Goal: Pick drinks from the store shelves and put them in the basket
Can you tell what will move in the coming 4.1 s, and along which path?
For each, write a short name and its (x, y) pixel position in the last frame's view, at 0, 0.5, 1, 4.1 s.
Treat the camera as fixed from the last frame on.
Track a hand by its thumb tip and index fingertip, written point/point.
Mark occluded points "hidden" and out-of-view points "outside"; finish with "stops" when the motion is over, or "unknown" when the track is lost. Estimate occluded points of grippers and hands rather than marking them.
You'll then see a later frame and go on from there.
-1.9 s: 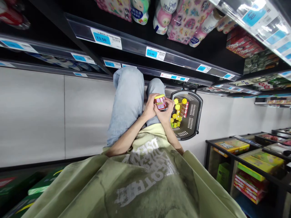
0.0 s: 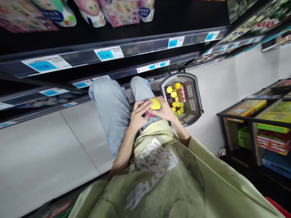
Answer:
dark red can with yellow lid: (153, 107) (177, 102) (178, 114) (175, 100)
left hand: (148, 111)/(153, 104) (150, 107)/(153, 105) (150, 106)/(152, 107) (138, 102)/(139, 104)
right hand: (146, 111)/(150, 101) (171, 102)/(177, 99) (173, 114)/(177, 112) (168, 100)/(168, 100)

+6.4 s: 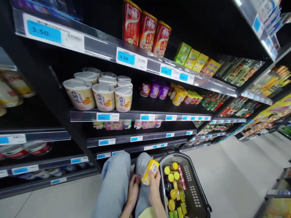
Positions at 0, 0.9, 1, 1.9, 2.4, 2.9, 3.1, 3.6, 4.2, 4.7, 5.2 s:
left hand: (141, 175)/(139, 177) (142, 172)/(144, 170) (143, 172)/(145, 170) (147, 172)/(148, 169) (147, 171)/(149, 169) (146, 171)/(150, 169) (146, 170)/(150, 169) (152, 176)/(151, 168) (150, 175)/(149, 164) (145, 173)/(148, 164) (144, 171)/(148, 165)
right hand: (149, 170)/(152, 167) (145, 172)/(146, 169) (146, 171)/(147, 169) (156, 169)/(153, 176) (156, 168)/(154, 176) (159, 168)/(155, 174) (158, 168)/(155, 175) (158, 169)/(155, 176) (158, 169)/(154, 173) stops

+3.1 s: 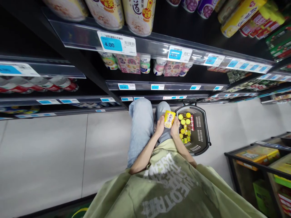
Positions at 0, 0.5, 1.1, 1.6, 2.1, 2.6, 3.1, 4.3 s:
left hand: (163, 114)/(167, 114) (170, 120)/(167, 113) (168, 119)/(165, 110) (163, 117)/(165, 110) (163, 116)/(165, 111) (173, 127)/(166, 112) (173, 126)/(166, 112) (167, 122)/(167, 114)

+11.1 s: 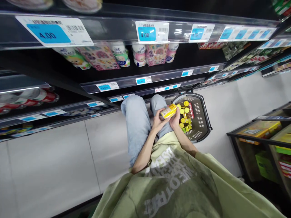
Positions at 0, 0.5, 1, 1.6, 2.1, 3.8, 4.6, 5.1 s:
yellow porridge can: (169, 112) (167, 113) (167, 112) (181, 123) (197, 133) (191, 129) (194, 125) (194, 123)
left hand: (171, 119)/(165, 109) (163, 112)/(165, 112) (168, 117)/(162, 110) (171, 124)/(172, 114) (168, 118)/(168, 116) (167, 114)/(164, 115) (168, 112)/(165, 114) (170, 111)/(165, 113)
right hand: (180, 106)/(171, 104) (176, 107)/(168, 105) (171, 109)/(168, 104) (184, 123)/(185, 120) (196, 132)/(201, 132) (189, 127)/(193, 128) (191, 124)/(196, 123) (193, 123)/(196, 121)

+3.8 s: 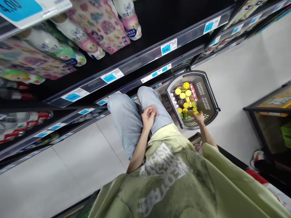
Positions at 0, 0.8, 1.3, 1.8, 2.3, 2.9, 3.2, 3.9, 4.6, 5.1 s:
yellow porridge can: (194, 113) (198, 108) (198, 105) (197, 104) stops
left hand: (156, 108)/(155, 108) (157, 106)/(155, 107) (158, 104)/(156, 106) (158, 104)/(157, 106) (159, 104)/(157, 106) (160, 106)/(158, 107) (157, 108)/(155, 108) (153, 110)/(152, 108) (148, 110)/(149, 108) (147, 110)/(148, 107)
right hand: (192, 112)/(197, 112) (195, 108)/(200, 105) (197, 106)/(200, 103) (197, 106)/(200, 101) (198, 106)/(200, 101) (193, 110)/(193, 110) (187, 116)/(186, 113) (176, 119)/(176, 117) (177, 101)/(176, 99) unknown

